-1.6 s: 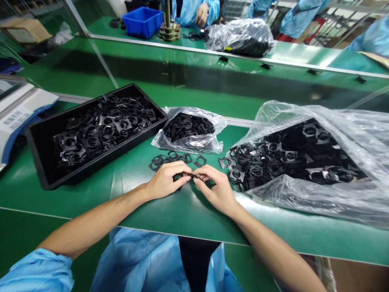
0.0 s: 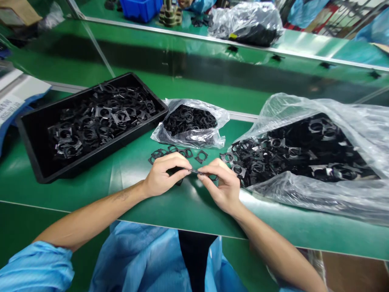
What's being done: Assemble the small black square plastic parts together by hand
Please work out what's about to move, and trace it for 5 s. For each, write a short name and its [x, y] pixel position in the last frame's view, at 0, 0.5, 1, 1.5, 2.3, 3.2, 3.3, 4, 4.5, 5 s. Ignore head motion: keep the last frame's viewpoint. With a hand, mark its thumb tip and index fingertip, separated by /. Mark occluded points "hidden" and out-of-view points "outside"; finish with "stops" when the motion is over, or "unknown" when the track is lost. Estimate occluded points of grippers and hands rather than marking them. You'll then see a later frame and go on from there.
right hand: [199, 173]/[196, 172] [199, 174]/[201, 174] [198, 169]/[205, 166] [199, 170]/[197, 166] [197, 171]/[196, 173] [202, 162]/[204, 166] stops

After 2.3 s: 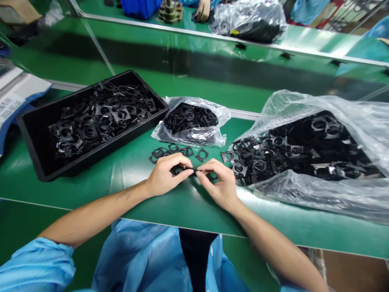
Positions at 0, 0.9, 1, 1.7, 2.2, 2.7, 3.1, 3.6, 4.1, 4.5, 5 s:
right hand: [198, 170]/[197, 172] [203, 161]/[205, 164] [203, 160]/[205, 163] [203, 160]/[204, 164] [202, 159]/[203, 165] [205, 159]/[204, 164] [204, 159]/[202, 166] [200, 168]/[201, 166] [198, 169]/[198, 167] [199, 169]/[201, 169] [198, 170]/[200, 170]

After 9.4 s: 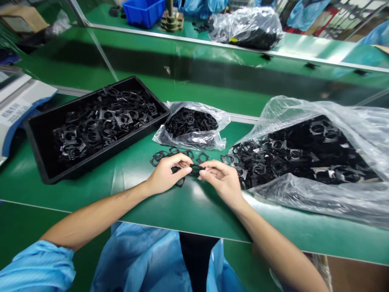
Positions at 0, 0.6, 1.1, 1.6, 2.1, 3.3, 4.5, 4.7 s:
black square plastic frame: [196, 170] [194, 170] [197, 170] [196, 171] [196, 174] [196, 170] [217, 181] [217, 181]
left hand: [192, 168]/[192, 166] [191, 168]/[192, 165] [190, 169]/[190, 169] [192, 172]/[194, 167] [190, 170]/[192, 172] [191, 170]/[190, 170] [173, 181]/[179, 178] [178, 182]/[180, 182]
right hand: [198, 171]/[200, 167] [197, 172]/[198, 168] [197, 173]/[201, 164] [199, 171]/[203, 169] [196, 175]/[195, 169] [202, 171]/[201, 173] [219, 153]/[211, 149] [216, 169]/[212, 163]

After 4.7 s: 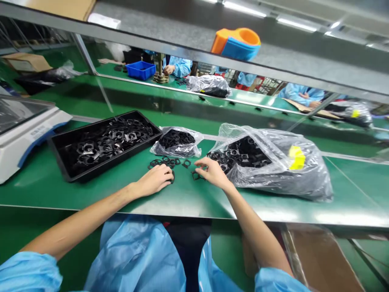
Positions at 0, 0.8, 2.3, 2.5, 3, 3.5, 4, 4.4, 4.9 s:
black square plastic frame: [197, 174] [193, 175] [181, 165] [181, 167] [181, 163] [179, 161] [181, 167] stops
small black plastic ring piece: [171, 178] [158, 180] [178, 164] [178, 166] [178, 162] [176, 159] [179, 166] stops
left hand: [169, 181]/[171, 181] [159, 178]/[163, 179] [177, 167]/[178, 167] [178, 169]/[179, 167] [176, 166]/[177, 164] [174, 162]/[174, 162] [177, 170]/[179, 169] stops
right hand: [196, 167]/[193, 164] [194, 173]/[196, 173] [182, 163]/[183, 172] [182, 163]/[183, 173] [183, 161]/[184, 170] [186, 160]/[181, 160] [181, 166]/[181, 162] [182, 163]/[185, 168] [181, 164]/[184, 168]

